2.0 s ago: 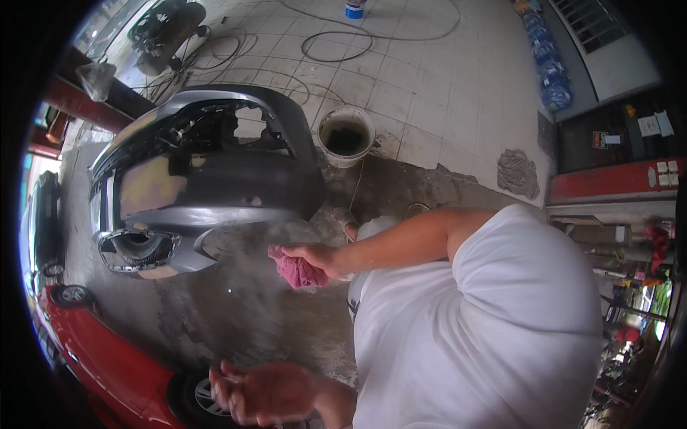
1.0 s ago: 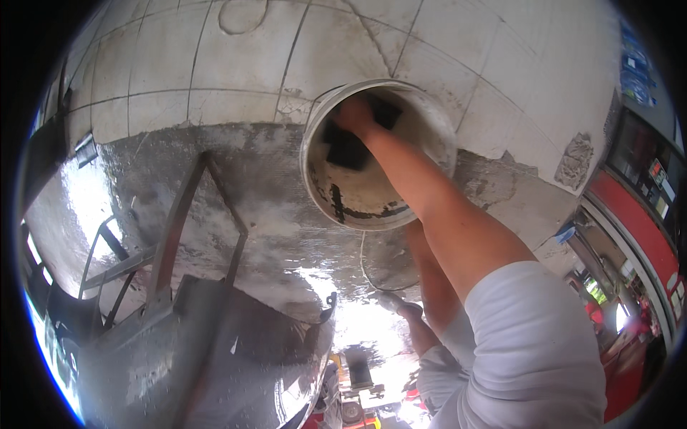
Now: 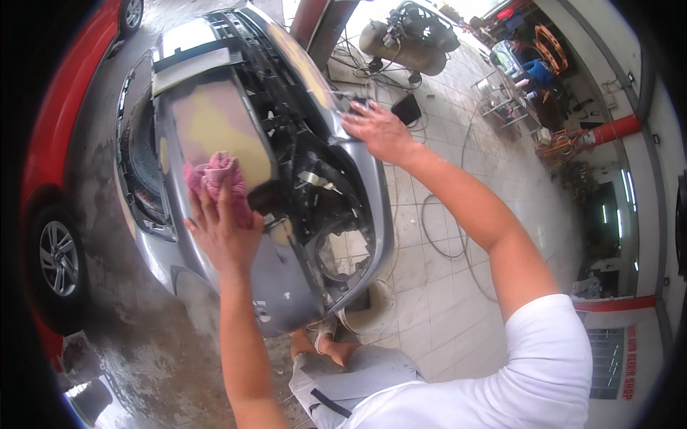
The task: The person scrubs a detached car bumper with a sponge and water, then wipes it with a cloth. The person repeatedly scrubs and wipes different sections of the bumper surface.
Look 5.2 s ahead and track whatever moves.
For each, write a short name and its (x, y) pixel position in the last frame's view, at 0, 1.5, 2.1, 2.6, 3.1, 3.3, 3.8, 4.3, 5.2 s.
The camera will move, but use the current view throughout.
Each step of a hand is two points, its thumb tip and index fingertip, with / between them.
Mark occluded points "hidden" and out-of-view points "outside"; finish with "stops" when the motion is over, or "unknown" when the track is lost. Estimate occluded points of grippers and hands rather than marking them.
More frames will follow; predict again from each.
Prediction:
pink cloth: (219, 184) (213, 191) (214, 193) (219, 187) (216, 191) (216, 191) (216, 190) (217, 189) (203, 209)
black sandpaper sheet: (381, 109) (340, 100) (332, 99) (309, 75) (344, 115) (328, 97) (344, 119) (358, 143) (376, 176)
left hand: (248, 212)/(226, 174) (243, 220)/(221, 181) (239, 220)/(218, 183) (240, 217)/(219, 180) (237, 221)/(215, 184) unknown
right hand: (369, 138)/(348, 123) (343, 136)/(328, 127) (334, 132)/(319, 126) (321, 99)/(307, 95) (347, 141)/(332, 132) (349, 133)/(334, 125) (358, 151)/(344, 144) (361, 159)/(346, 150) (354, 187)/(355, 162)

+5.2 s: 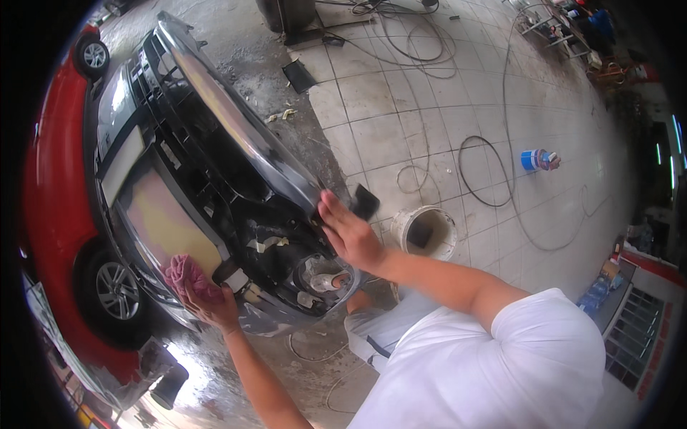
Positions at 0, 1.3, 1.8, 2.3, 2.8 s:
pink cloth: (191, 279) (186, 283) (172, 268) (174, 283) (182, 295)
black sandpaper sheet: (346, 206) (288, 143) (299, 159) (209, 62) (212, 59)
left hand: (219, 282)/(183, 279) (217, 282)/(179, 282) (194, 267)/(161, 271) (189, 274)/(164, 287) (199, 285)/(177, 305)
right hand: (322, 224)/(315, 197) (261, 172)/(256, 141) (280, 177)/(271, 146) (184, 71)/(180, 63) (206, 83)/(193, 68)

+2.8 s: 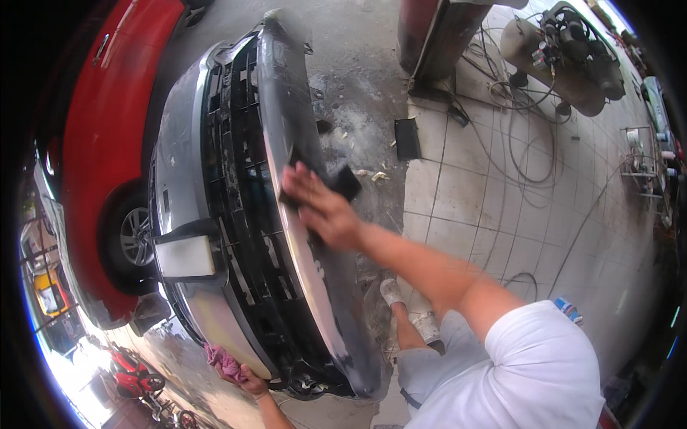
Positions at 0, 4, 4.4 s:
black sandpaper sheet: (317, 182) (304, 182) (296, 211)
right hand: (301, 219)/(287, 185) (327, 220)/(314, 214) (321, 254)/(302, 239)

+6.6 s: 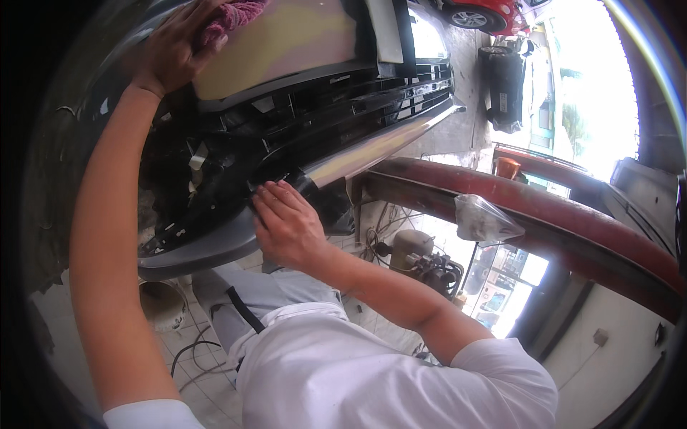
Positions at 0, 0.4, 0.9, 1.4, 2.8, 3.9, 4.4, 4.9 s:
pink cloth: (233, 18) (223, 15) (209, 13) (120, 416) (404, 109) (361, 139) (308, 174) (99, 239)
black sandpaper sheet: (301, 195) (423, 119) (352, 161) (165, 365) hidden (209, 365) hidden hidden
white sponge block with black sandpaper: (385, 30) (385, 30) (385, 30) (385, 30) (408, 22) (86, 329) (161, 339) (200, 400)
left hand: (223, 37)/outside (207, 35)/outside (181, 43)/(190, 6) (122, 416)/(108, 412) (351, 24)/(400, 37) (105, 326)/(57, 278) (163, 340)/(141, 328) (63, 227)/(53, 189)
right hand: (275, 210)/(272, 188) (425, 122)/(421, 116) (339, 176)/(335, 163) (184, 378)/(165, 372) (401, 126)/(406, 113) (334, 129)/(374, 149) (300, 184)/(319, 168) (80, 223)/(76, 210)

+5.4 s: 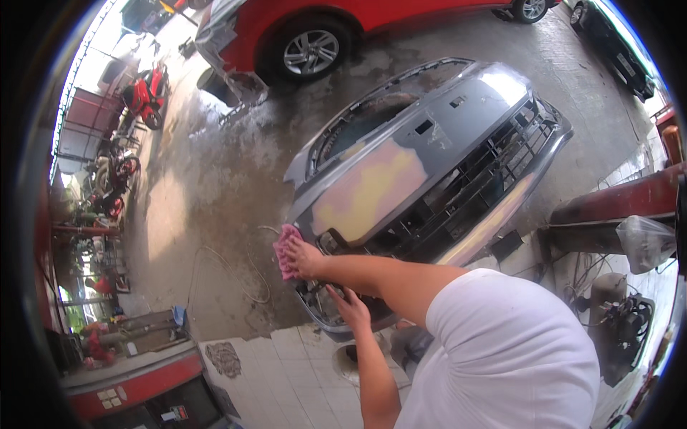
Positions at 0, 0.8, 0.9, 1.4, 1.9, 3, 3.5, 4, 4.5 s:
pink cloth: (288, 251) (441, 99) (454, 92) (447, 134) (446, 137) (447, 126) (338, 194) (303, 247) (308, 271)
left hand: (345, 287)/(326, 285) (339, 294)/(324, 294) (338, 293)/(324, 292) (344, 270)/(330, 262) (324, 177)/(301, 148) (311, 187)/(279, 161) (318, 337)/(315, 339) (349, 340)/(366, 322) (342, 340)/(356, 321)
right hand: (293, 278)/(284, 264) (469, 116)/(463, 99) (482, 110)/(479, 94) (439, 143)/(435, 125) (426, 143)/(429, 124) (423, 128)/(424, 105) (323, 209)/(316, 183) (290, 256)/(287, 235) (317, 290)/(316, 282)

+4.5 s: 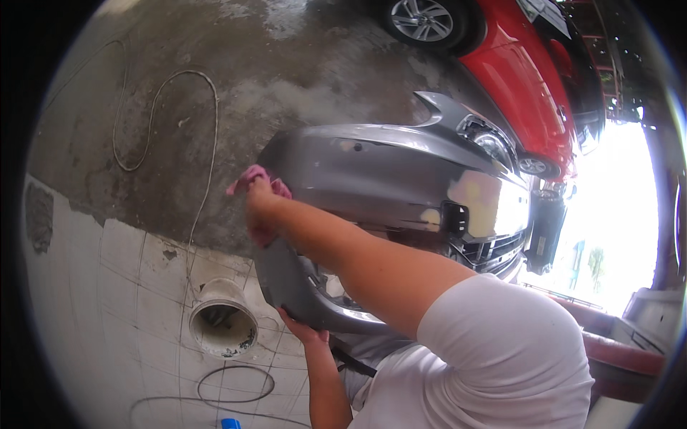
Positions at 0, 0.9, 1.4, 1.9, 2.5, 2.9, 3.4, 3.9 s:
pink cloth: (261, 184) (478, 193) (442, 265) (289, 383) (289, 384) (281, 376) (246, 364) (396, 216)
black sandpaper sheet: hidden hidden (214, 311) (214, 311) (228, 293) (212, 333) (422, 285) (462, 164)
left hand: (273, 311)/(292, 290) (269, 374)/(255, 372) (305, 394)/(294, 382) (290, 384)/(285, 379) (293, 392)/(289, 391) (284, 383)/(276, 378) (259, 365)/(239, 355) (407, 239)/(397, 226)
right hand: (257, 217)/(257, 205) (474, 192)/(486, 171) (445, 271)/(440, 259) (236, 341)/(223, 334) (218, 290)/(222, 281) (216, 321)/(209, 317) (449, 333)/(469, 312) (450, 189)/(450, 159)

